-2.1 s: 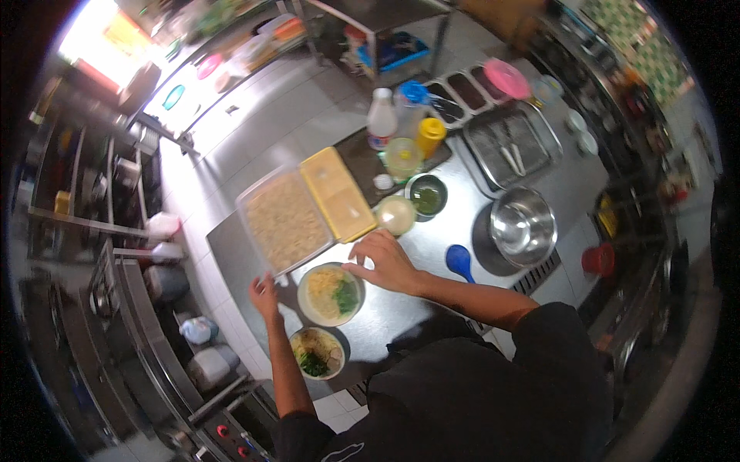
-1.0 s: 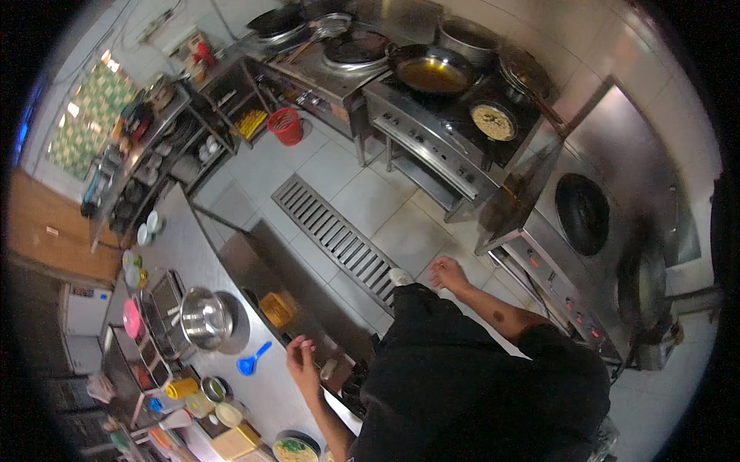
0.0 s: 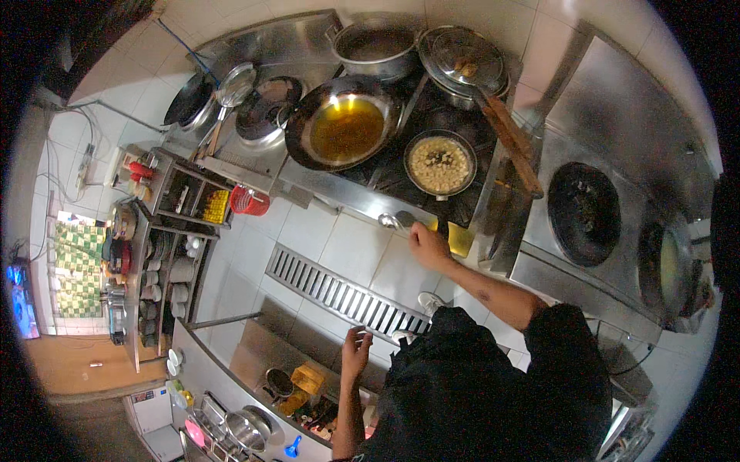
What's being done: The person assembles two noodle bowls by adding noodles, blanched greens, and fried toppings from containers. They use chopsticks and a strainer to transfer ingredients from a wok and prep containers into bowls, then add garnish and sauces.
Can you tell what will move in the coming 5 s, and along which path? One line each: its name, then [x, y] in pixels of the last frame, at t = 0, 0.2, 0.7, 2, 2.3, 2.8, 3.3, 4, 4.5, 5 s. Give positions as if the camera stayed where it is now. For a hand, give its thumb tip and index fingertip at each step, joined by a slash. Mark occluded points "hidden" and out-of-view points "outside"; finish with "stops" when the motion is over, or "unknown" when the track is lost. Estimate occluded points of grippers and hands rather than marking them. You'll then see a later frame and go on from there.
small black frying pan: [441, 164] [441, 164] [438, 163] [309, 455] outside outside outside outside outside outside
metal spoon: [397, 225] [435, 250] [509, 268] [317, 437] outside outside outside outside outside outside
left hand: [370, 333]/[365, 327] [413, 287]/[399, 273] [445, 212]/[444, 219] [373, 444]/[379, 444] outside outside outside outside outside outside
right hand: [412, 237]/[415, 235] [451, 272]/[453, 271] [516, 295]/[515, 298] [314, 425]/[310, 426] [297, 458]/[297, 458] outside outside outside outside outside

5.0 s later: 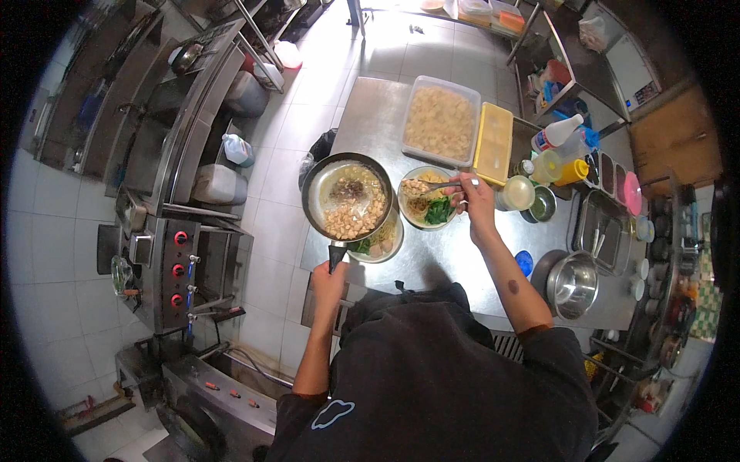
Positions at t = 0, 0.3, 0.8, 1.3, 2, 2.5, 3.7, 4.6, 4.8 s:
small black frying pan: [347, 198] [336, 203] [341, 203] [351, 198] [368, 197] [362, 196] [347, 207] [361, 188] [363, 190]
metal spoon: [432, 186] [438, 205] [423, 207] [412, 165] [400, 211] [411, 196] [425, 181] [397, 211] [389, 208]
left hand: [343, 263]/[342, 273] [337, 269]/[337, 279] [340, 272]/[338, 280] [343, 269]/[338, 277] [356, 264]/[350, 267] [354, 262]/[349, 271] [342, 277]/[338, 282] [360, 257]/[354, 262] [362, 257]/[357, 263]
right hand: [463, 175]/[453, 180] [462, 192]/[454, 197] [438, 217]/[435, 212] [445, 178]/[439, 173] [420, 190]/[413, 201] [442, 177]/[432, 186] [460, 176]/[448, 180] [419, 198]/[410, 203] [409, 191]/[400, 200]

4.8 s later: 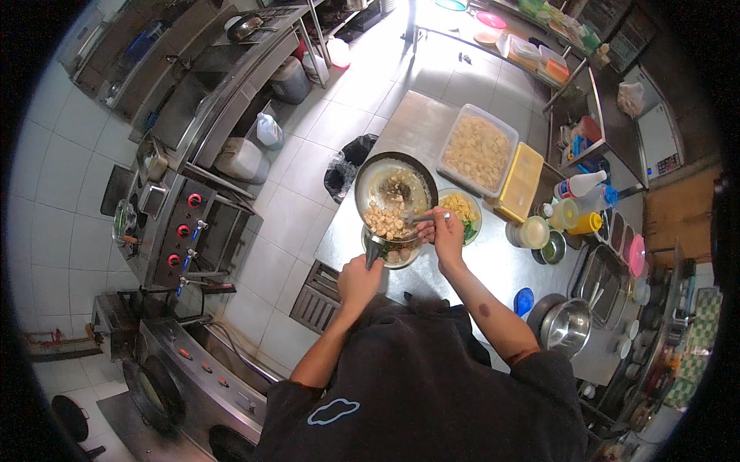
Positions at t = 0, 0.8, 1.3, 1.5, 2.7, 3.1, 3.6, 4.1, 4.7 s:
small black frying pan: [395, 196] [353, 208] [340, 210] [344, 211] [385, 205] [384, 198] [385, 196] [379, 199] [348, 209]
metal spoon: [416, 218] [426, 219] [414, 241] [418, 237] [375, 204] [421, 205] [400, 218] [411, 214] [420, 234]
left hand: [380, 259]/[372, 264] [350, 269]/[347, 277] [340, 275]/[338, 288] [342, 276]/[338, 289] [364, 272]/[357, 275] [369, 265]/[362, 271] [379, 259]/[370, 268] [374, 262]/[368, 270] [348, 271]/[342, 283]
right hand: [439, 207]/[428, 214] [460, 206]/[447, 213] [429, 247]/[427, 242] [432, 247]/[430, 240] [403, 209]/[398, 208] [451, 207]/[441, 209] [424, 211]/[414, 215] [440, 201]/[428, 208] [436, 229]/[433, 230]

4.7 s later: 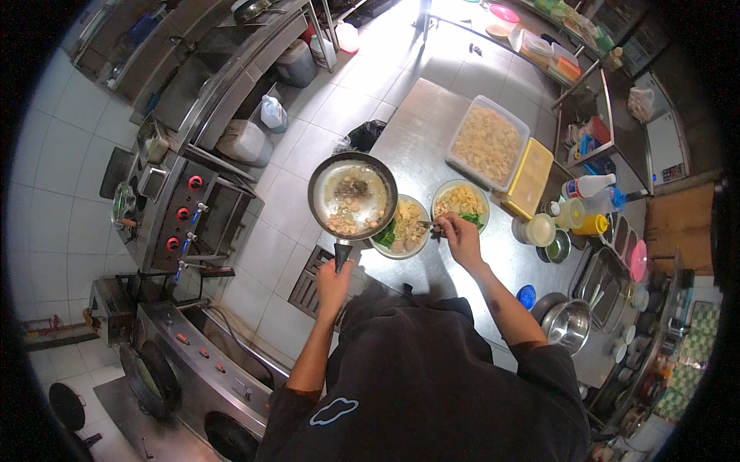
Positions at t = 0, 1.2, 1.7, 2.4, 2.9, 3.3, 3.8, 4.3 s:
small black frying pan: [353, 196] [373, 195] [379, 190] [377, 190] [346, 196] [351, 198] [356, 195] [360, 192]
metal spoon: [425, 224] [413, 196] [418, 196] [411, 206] [429, 226] [425, 224] [435, 216] [434, 220]
left hand: [350, 260]/[344, 272] [360, 262]/[355, 268] [364, 258]/[354, 266] [369, 255]/[361, 263] [344, 261]/[341, 273] [347, 263]/[341, 277] [349, 260]/[343, 272] [352, 258]/[346, 269]
right hand: [442, 220]/[439, 221] [447, 199]/[437, 199] [441, 200]/[435, 200] [444, 194]/[431, 200] [450, 219]/[444, 222] [439, 226]/[439, 224] [459, 211]/[452, 214] [462, 213]/[453, 217]

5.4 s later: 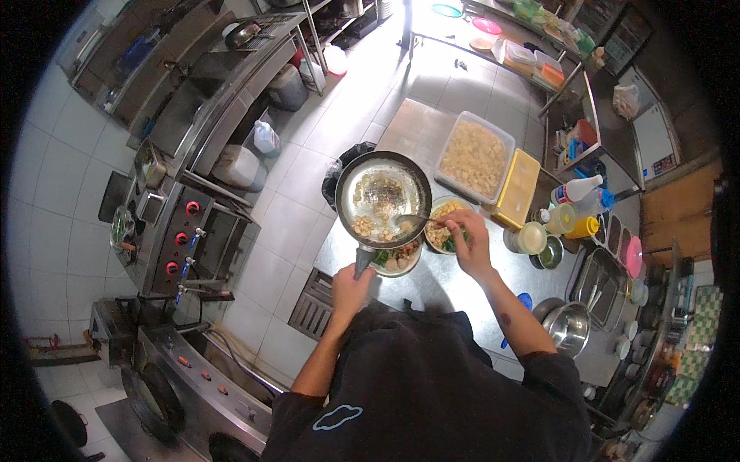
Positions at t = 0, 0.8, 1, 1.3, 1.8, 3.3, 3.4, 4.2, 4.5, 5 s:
small black frying pan: [384, 200] [397, 198] [395, 197] [396, 197] [394, 184] [364, 203] [364, 204] [400, 207] [409, 204] [408, 190]
metal spoon: [419, 221] [395, 209] [424, 175] [412, 211] [431, 204] [448, 220] [449, 220] [410, 207] [407, 224] [412, 228]
left hand: [371, 270]/[365, 274] [379, 267]/[372, 270] [375, 266]/[368, 271] [375, 265]/[369, 269] [388, 253]/[379, 260] [360, 266]/[356, 280] [360, 266]/[356, 281] [380, 270]/[372, 278] [390, 268]/[384, 268] [405, 258]/[392, 267]
right hand: [452, 219]/[445, 218] [422, 203]/[416, 201] [452, 178]/[443, 179] [447, 197]/[439, 201] [459, 200]/[453, 205] [465, 223]/[460, 223] [464, 224]/[460, 223] [442, 207]/[434, 205] [440, 224]/[432, 222] [439, 232]/[426, 230]

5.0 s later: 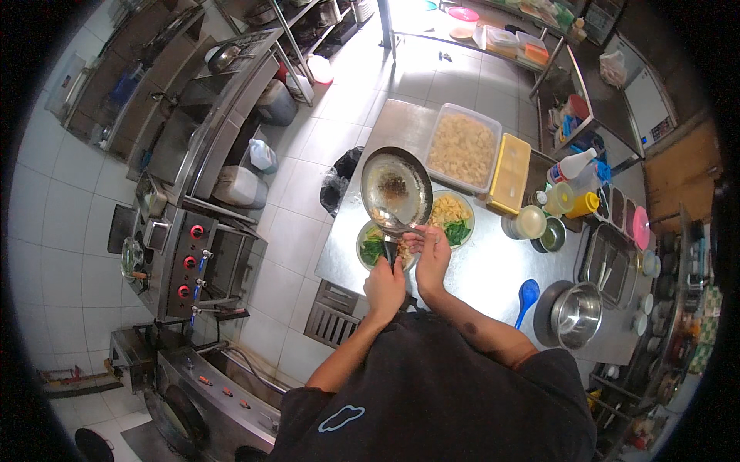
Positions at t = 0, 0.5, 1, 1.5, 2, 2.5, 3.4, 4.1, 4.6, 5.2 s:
small black frying pan: [397, 191] [378, 203] [334, 232] [306, 258] [263, 275] [216, 221] [188, 141] [217, 146] [192, 127] hidden
metal spoon: [404, 228] [429, 209] [447, 223] [422, 231] [381, 253] [221, 227] [205, 142] [215, 144] hidden hidden
left hand: [401, 258]/[390, 268] [383, 267]/[376, 277] [349, 293]/[351, 305] [325, 316]/[326, 326] [276, 330]/[280, 336] [233, 267]/[237, 278] [197, 152]/[199, 153] [223, 169]/[228, 176] [203, 114]/[197, 115] [299, 221]/[312, 220]
right hand: [431, 229]/[418, 228] [465, 210]/[451, 210] [463, 239]/[461, 232] [456, 238]/[445, 235] [399, 275]/[398, 269] [234, 219]/[236, 222] [209, 138]/[210, 138] [218, 143]/[219, 142] [233, 144]/[239, 140] [297, 304]/[308, 309]

